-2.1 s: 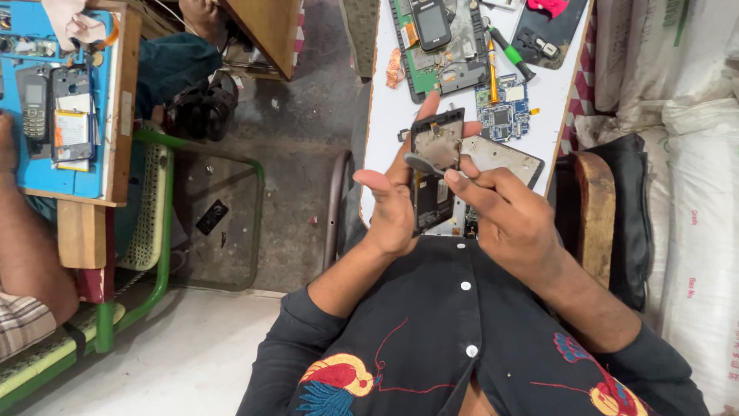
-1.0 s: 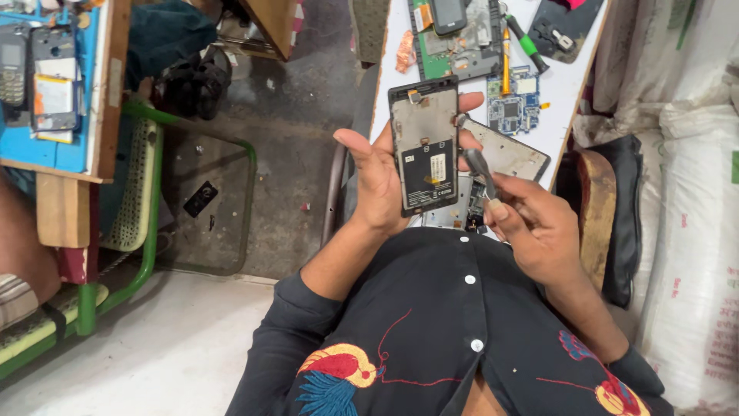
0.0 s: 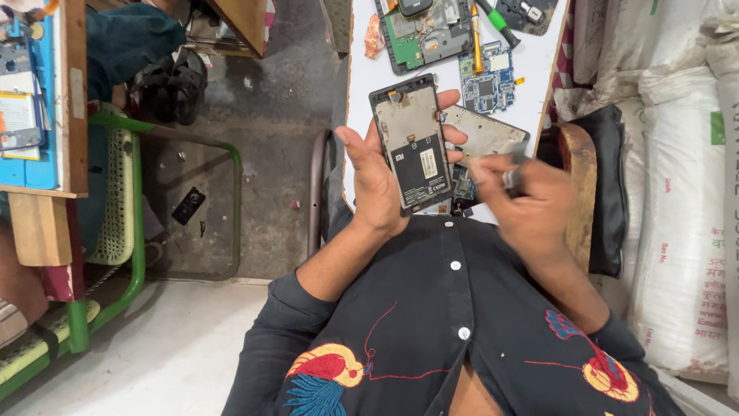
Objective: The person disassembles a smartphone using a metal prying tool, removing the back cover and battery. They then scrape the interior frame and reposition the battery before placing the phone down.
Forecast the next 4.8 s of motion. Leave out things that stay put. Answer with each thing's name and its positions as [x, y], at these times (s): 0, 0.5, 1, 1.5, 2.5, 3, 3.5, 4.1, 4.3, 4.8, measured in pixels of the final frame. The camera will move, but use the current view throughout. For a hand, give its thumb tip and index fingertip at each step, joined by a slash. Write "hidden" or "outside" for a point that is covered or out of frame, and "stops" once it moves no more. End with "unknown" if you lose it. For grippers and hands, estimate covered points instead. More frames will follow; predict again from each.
black Mi smartphone body: [412, 144] [420, 151] [443, 170] [453, 170] [395, 136] [395, 120] [397, 127] [362, 116] [366, 120] [358, 114]
grey and white toothbrush: [512, 177] [668, 148] [464, 177] [493, 154] [485, 181] [453, 188] [445, 188] [441, 203] [441, 191] [470, 190]
left hand: [335, 132]/[427, 90] [337, 136]/[435, 95] [390, 143]/[460, 95] [398, 141]/[470, 98] [334, 114]/[409, 87] [339, 103]/[394, 57] [348, 100]/[394, 64] [311, 102]/[357, 64] [315, 106]/[362, 63] [282, 109]/[341, 50]
right hand: [478, 172]/[484, 173] [624, 140]/[634, 140] [476, 178]/[452, 151] [488, 166]/[464, 131] [466, 199]/[445, 162] [436, 213]/[423, 171] [435, 214]/[418, 175] [443, 217]/[413, 187] [436, 209]/[410, 179] [455, 200]/[448, 168]

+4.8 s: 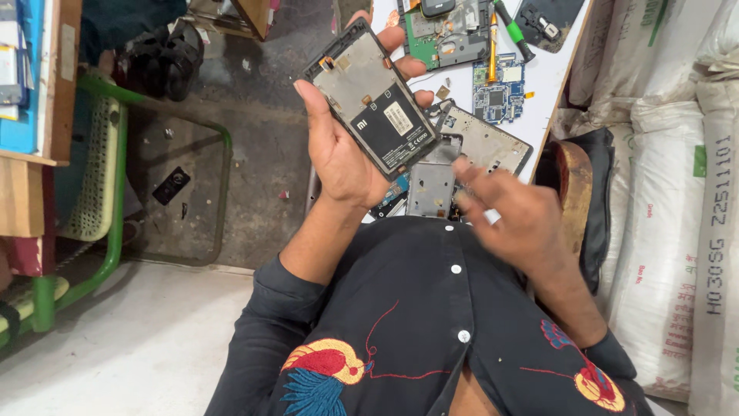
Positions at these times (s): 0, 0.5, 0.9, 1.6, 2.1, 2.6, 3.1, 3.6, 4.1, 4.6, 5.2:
black Mi smartphone body: [371, 99] [385, 107] [402, 111] [451, 145] [452, 156] [451, 162] [430, 142] [420, 137] [409, 134] [417, 150] [433, 159]
grey and white toothbrush: [475, 188] [482, 177] [481, 179] [505, 167] [504, 172] [497, 174] [474, 201] [453, 201] [472, 172] [503, 182] [481, 166]
left hand: [292, 86]/[359, 31] [306, 95]/[381, 36] [322, 97]/[403, 39] [404, 102]/[488, 87] [411, 113]/[481, 108] [411, 114]/[480, 113] [385, 99]/[456, 84] [351, 99]/[435, 63] [313, 124]/[419, 59] [342, 143]/[427, 72] [389, 179]/[455, 90]
right hand: [458, 197]/[456, 165] [463, 192]/[452, 161] [467, 192]/[453, 168] [489, 186]/[496, 148] [488, 190]/[500, 152] [483, 198]/[497, 154] [463, 230]/[463, 187] [449, 228]/[439, 188] [465, 191]/[464, 155] [466, 184]/[477, 172] [439, 172]/[442, 158]

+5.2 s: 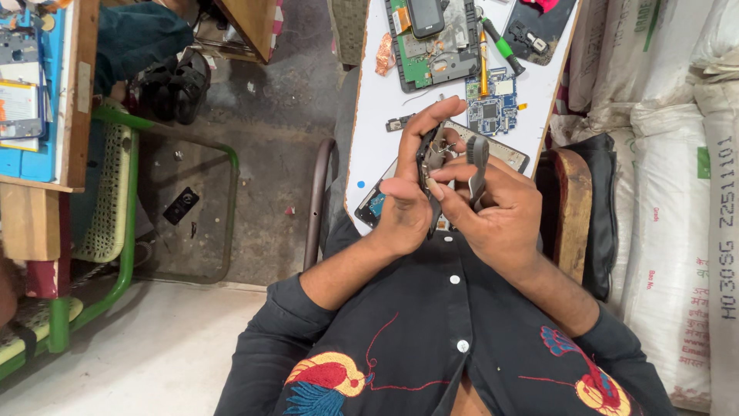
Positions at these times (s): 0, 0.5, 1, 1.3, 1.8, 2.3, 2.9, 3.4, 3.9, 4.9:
black Mi smartphone body: [428, 176] [425, 174] [426, 177] [428, 179] [438, 180] [443, 182] [434, 169] [436, 173] [435, 173] [411, 146]
grey and white toothbrush: [477, 179] [478, 175] [483, 171] [480, 155] [472, 154] [477, 153] [513, 173] [494, 200] [497, 215] [487, 187]
left hand: [386, 197]/[448, 108] [409, 215]/[434, 111] [421, 226]/[443, 124] [449, 210]/[451, 125] [444, 266]/[464, 138] [463, 263]/[476, 144] [420, 233]/[463, 124] [398, 224]/[466, 123] [404, 228]/[466, 124] [350, 94]/[416, 67]
right hand: [436, 186]/[439, 172] [435, 193]/[441, 184] [437, 201]/[439, 189] [450, 197]/[445, 197] [452, 199]/[445, 196] [454, 199]/[448, 200] [469, 201]/[456, 190] [459, 209]/[439, 190] [457, 215]/[438, 203] [486, 196]/[490, 150]

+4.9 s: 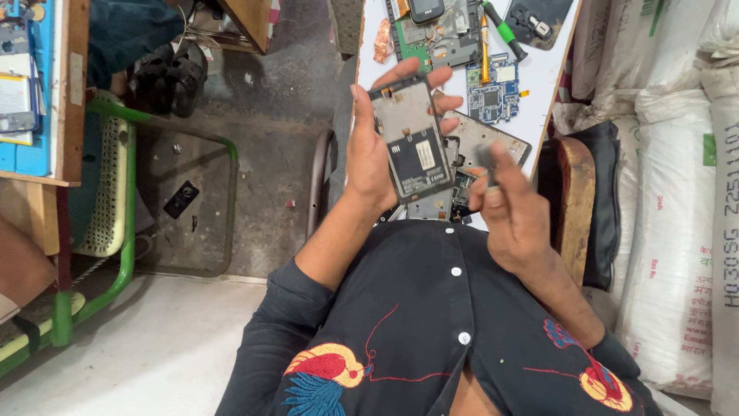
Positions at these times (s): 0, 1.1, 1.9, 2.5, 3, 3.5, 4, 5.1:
black Mi smartphone body: [412, 139] [401, 110] [389, 111] [389, 113] [385, 115] [393, 116] [414, 131] [457, 169]
grey and white toothbrush: [490, 179] [470, 177] [483, 172] [501, 153] [504, 152] [485, 168] [527, 174] [615, 113]
left hand: [351, 85]/[417, 58] [312, 86]/[368, 49] [305, 92]/[359, 53] [302, 92]/[354, 50] [303, 95]/[356, 55] [310, 94]/[364, 55] [345, 91]/[403, 56] [433, 109]/[478, 124]
right hand: [488, 189]/[493, 142] [479, 199]/[464, 175] [480, 178]/[462, 169] [502, 164]/[483, 149] [509, 165]/[486, 150] [497, 182]/[470, 163] [534, 175]/[512, 158] [611, 126]/[607, 107]

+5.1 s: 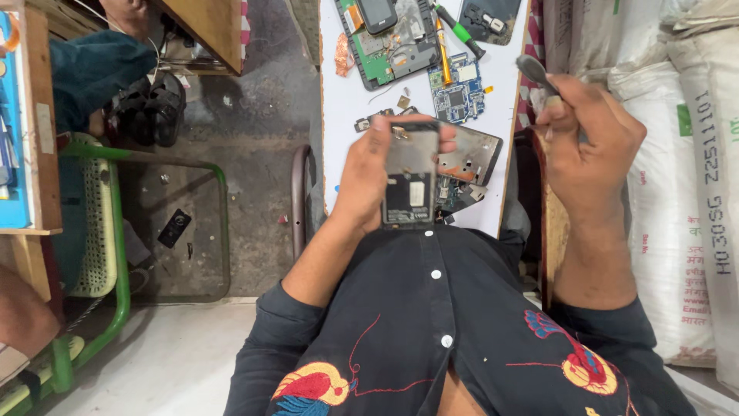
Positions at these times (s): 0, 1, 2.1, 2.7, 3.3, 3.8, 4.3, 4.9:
black Mi smartphone body: [410, 173] [367, 109] [412, 65] [412, 67] [403, 93] stops
grey and white toothbrush: [560, 92] [619, 143] [574, 135] [568, 134] [567, 131] [563, 131] [591, 122] [458, 166]
silver phone midframe with black rim: [402, 189] [402, 189] [402, 189] [402, 189] [402, 189] [403, 178] [403, 169] [366, 147]
left hand: [377, 118]/[429, 123] [313, 126]/[328, 115] [381, 102]/[354, 58] [388, 103]/[358, 58] [333, 140]/[326, 133] [393, 169]/[371, 135] [384, 162]/[382, 156] [330, 138]/[346, 122]
right hand: [558, 105]/[551, 87] [602, 129]/[602, 122] [567, 122]/[566, 118] [565, 122]/[564, 114] [564, 117]/[562, 109] [564, 121]/[561, 110] [586, 131]/[586, 106] [458, 176]/[454, 150]

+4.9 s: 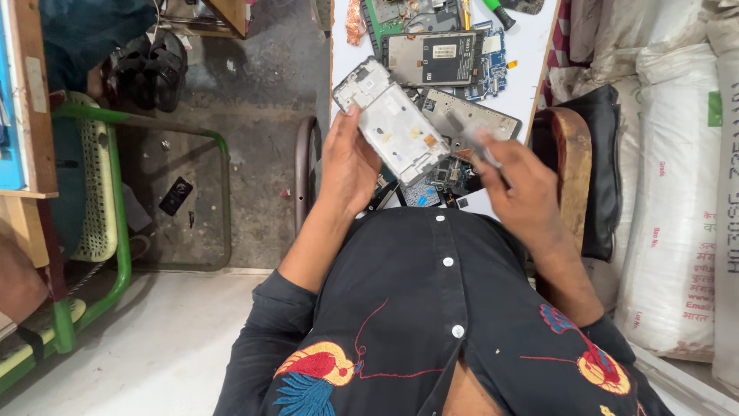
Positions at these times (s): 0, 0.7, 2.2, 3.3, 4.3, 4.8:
grey and white toothbrush: [485, 150] [466, 177] [463, 192] [457, 191] [487, 163] [472, 170]
silver phone midframe with black rim: [390, 121] [382, 115] [388, 140] [393, 136] [374, 130] [372, 131]
left hand: [351, 109]/[368, 93] [361, 105]/[388, 50] [393, 124]/[402, 77] [313, 106]/[417, 86] [299, 110]/[395, 79] [293, 112]/[386, 78]
right hand: [483, 161]/[483, 132] [459, 184]/[456, 173] [475, 185]/[476, 180] [453, 187]/[457, 181] [480, 163]/[480, 157] [476, 165]/[472, 160]

